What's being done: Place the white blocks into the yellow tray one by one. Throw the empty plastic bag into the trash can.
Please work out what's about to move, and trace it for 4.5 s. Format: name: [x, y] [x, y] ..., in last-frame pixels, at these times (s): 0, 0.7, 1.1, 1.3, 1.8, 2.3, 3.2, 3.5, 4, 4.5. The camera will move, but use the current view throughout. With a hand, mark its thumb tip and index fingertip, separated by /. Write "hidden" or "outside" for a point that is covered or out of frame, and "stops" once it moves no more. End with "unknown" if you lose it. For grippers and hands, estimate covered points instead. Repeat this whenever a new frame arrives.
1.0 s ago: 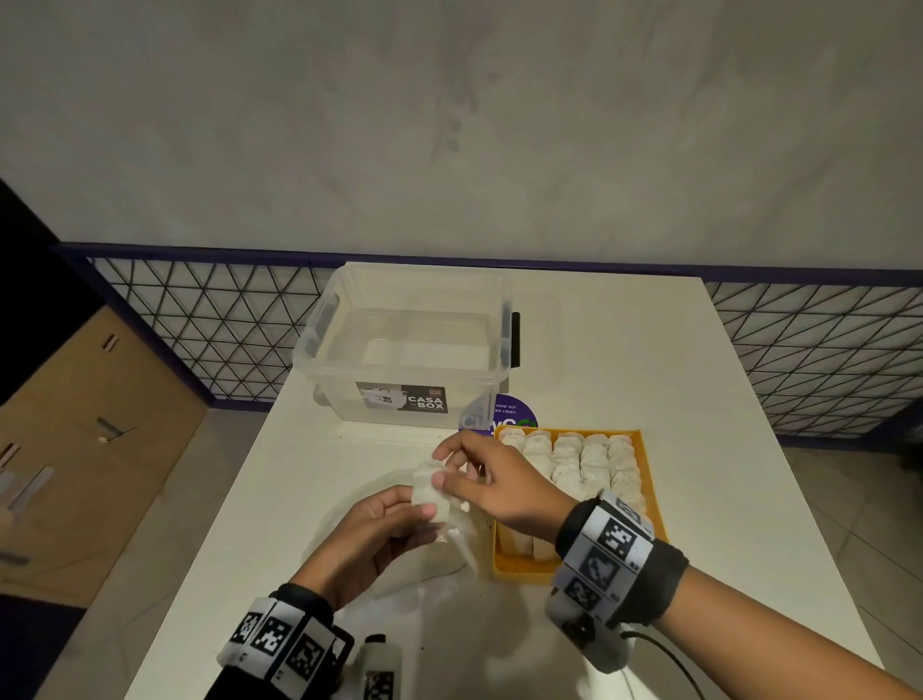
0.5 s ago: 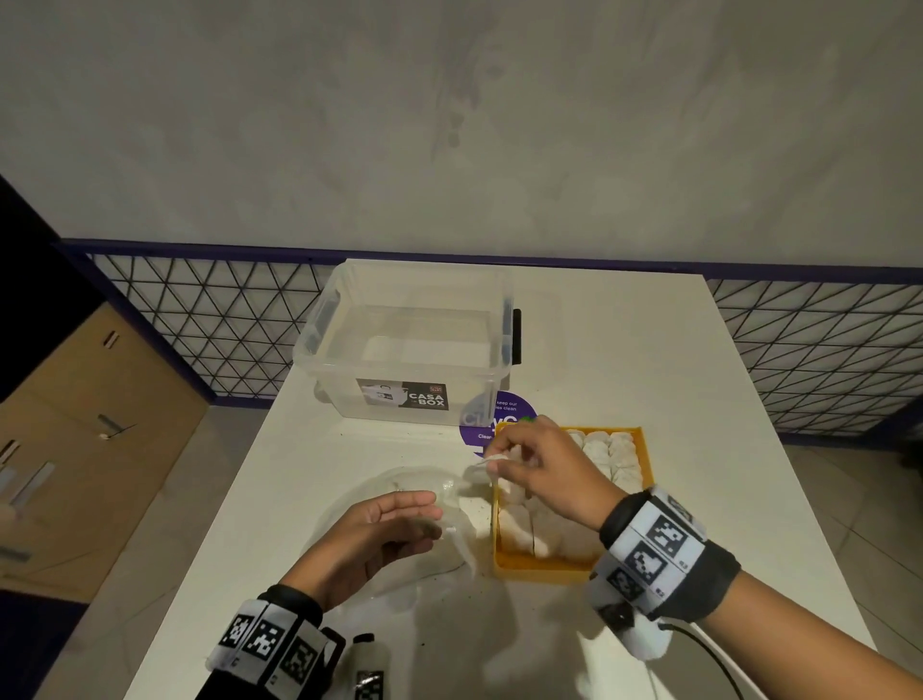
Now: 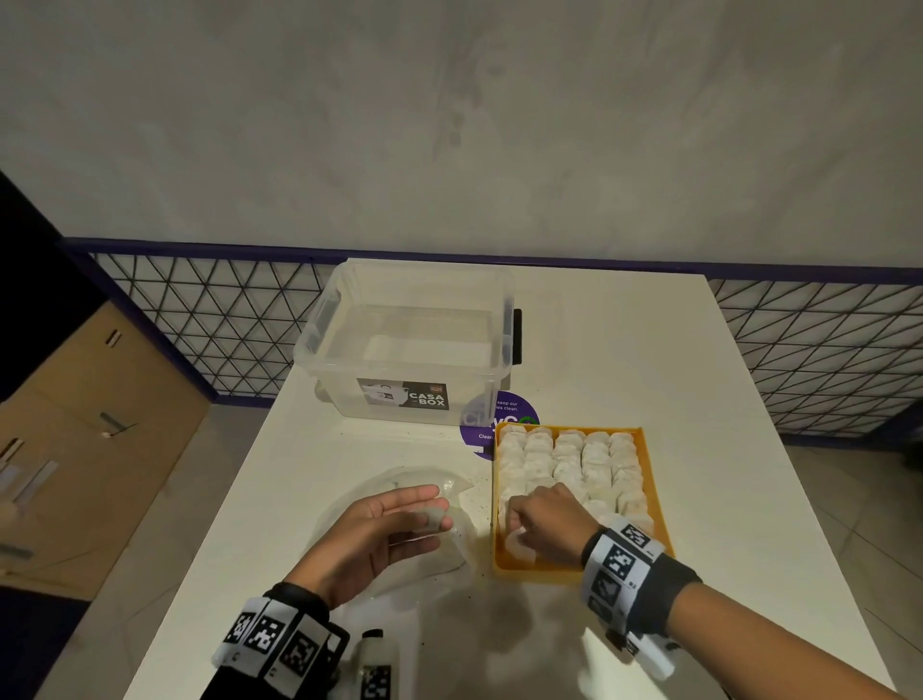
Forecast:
white block: [433, 517] [436, 509] [422, 497] [421, 499] [427, 510] [489, 468] hidden hidden hidden hidden
clear plastic bag: [423, 554] [423, 554] [423, 554] [423, 554] [423, 554] [423, 554] [423, 554] [408, 539] [278, 496] [31, 485]
left hand: [430, 519]/[443, 495] [422, 467]/[458, 480] [425, 497]/[425, 486] [415, 498]/[415, 492] [434, 508]/[423, 503] [441, 515]/[449, 492] [415, 527]/[412, 466] [368, 514]/[382, 482] [352, 451]/[376, 456] [292, 518]/[223, 441]
right hand: [517, 526]/[508, 525] [425, 519]/[426, 495] [432, 489]/[433, 488] [423, 500]/[422, 483] [427, 495]/[419, 490] [503, 449]/[495, 451] [558, 515]/[547, 518] [532, 518]/[530, 482] [345, 574]/[333, 436] [305, 462]/[309, 433]

